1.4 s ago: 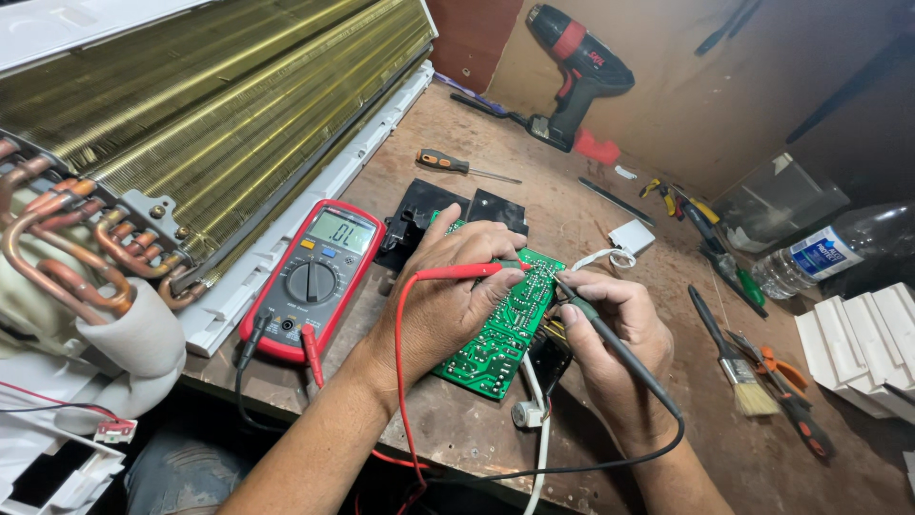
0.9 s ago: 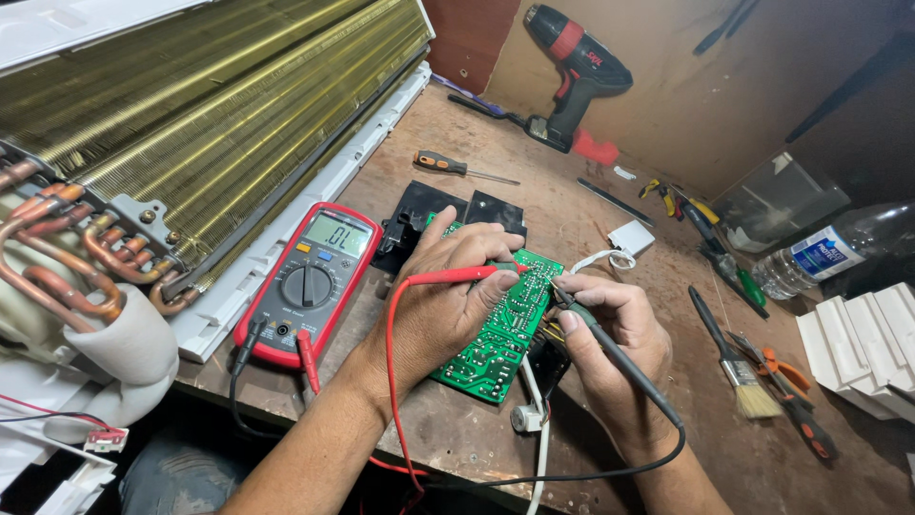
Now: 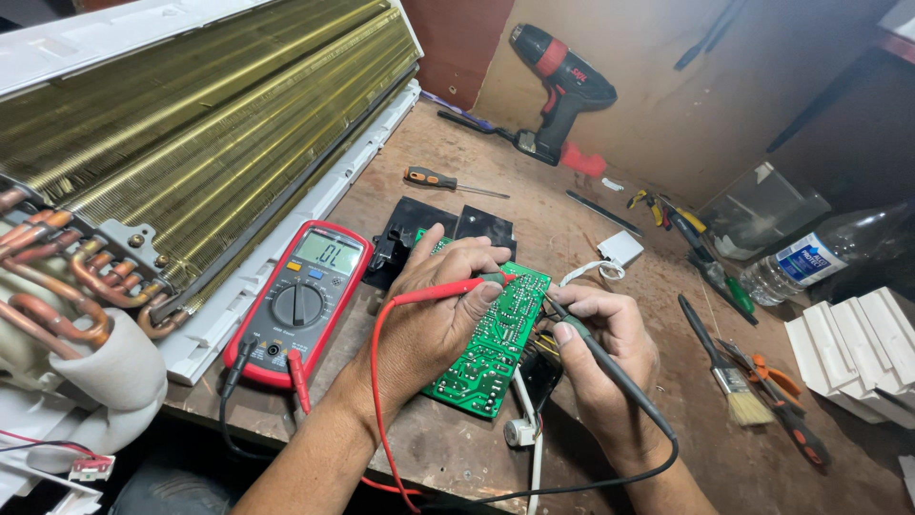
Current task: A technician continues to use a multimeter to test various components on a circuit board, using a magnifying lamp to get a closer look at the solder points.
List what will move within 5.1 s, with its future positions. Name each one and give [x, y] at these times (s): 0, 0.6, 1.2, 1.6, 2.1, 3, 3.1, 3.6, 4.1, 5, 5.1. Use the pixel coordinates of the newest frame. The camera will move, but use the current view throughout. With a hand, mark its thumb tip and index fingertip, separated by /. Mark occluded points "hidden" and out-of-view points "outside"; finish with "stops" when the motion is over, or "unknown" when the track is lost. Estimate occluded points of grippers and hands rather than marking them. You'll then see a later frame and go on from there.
red multimeter probe: [452, 289] [451, 293] [453, 291] [451, 291] [448, 296] [468, 315] [468, 314] [493, 354] [558, 378] [500, 406] [492, 431]
black multimeter probe: [600, 355] [602, 354] [604, 354] [601, 352] [601, 351] [603, 357] [604, 356] [627, 391] [622, 426] [488, 477] [482, 496]
left hand: [495, 288]/[498, 274] [494, 289]/[497, 267] [494, 289]/[498, 263] [493, 286]/[496, 259] [497, 291]/[494, 262] [514, 313]/[513, 288] [515, 311]/[512, 288] [547, 354]/[530, 312] [545, 374]/[528, 372] [531, 453]/[531, 420] [516, 467]/[521, 432]
right hand: [561, 330]/[574, 312] [564, 328]/[577, 313] [565, 329]/[578, 313] [562, 328]/[573, 310] [563, 326]/[576, 310] [565, 329]/[577, 314] [566, 329]/[576, 312] [596, 390]/[603, 322] [571, 389]/[563, 357] [524, 411]/[514, 372] [516, 427]/[502, 381]

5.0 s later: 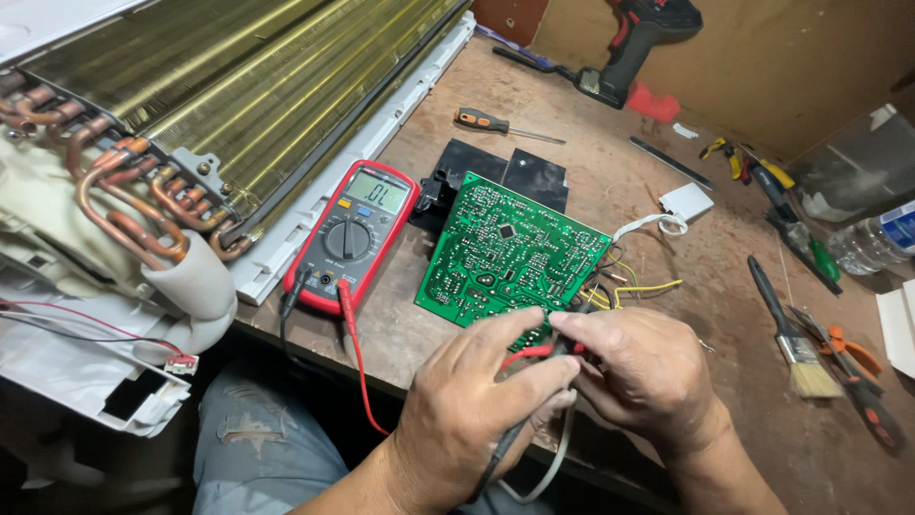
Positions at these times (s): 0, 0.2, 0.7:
red multimeter probe: [540, 351] [531, 374] [535, 344]
black multimeter probe: [523, 415] [517, 431] [428, 355]
left hand: [568, 397]/[571, 366] [552, 408]/[560, 377] [434, 390]/[464, 357]
right hand: [565, 359]/[558, 320] [556, 373]/[545, 328] [601, 343]/[629, 286]

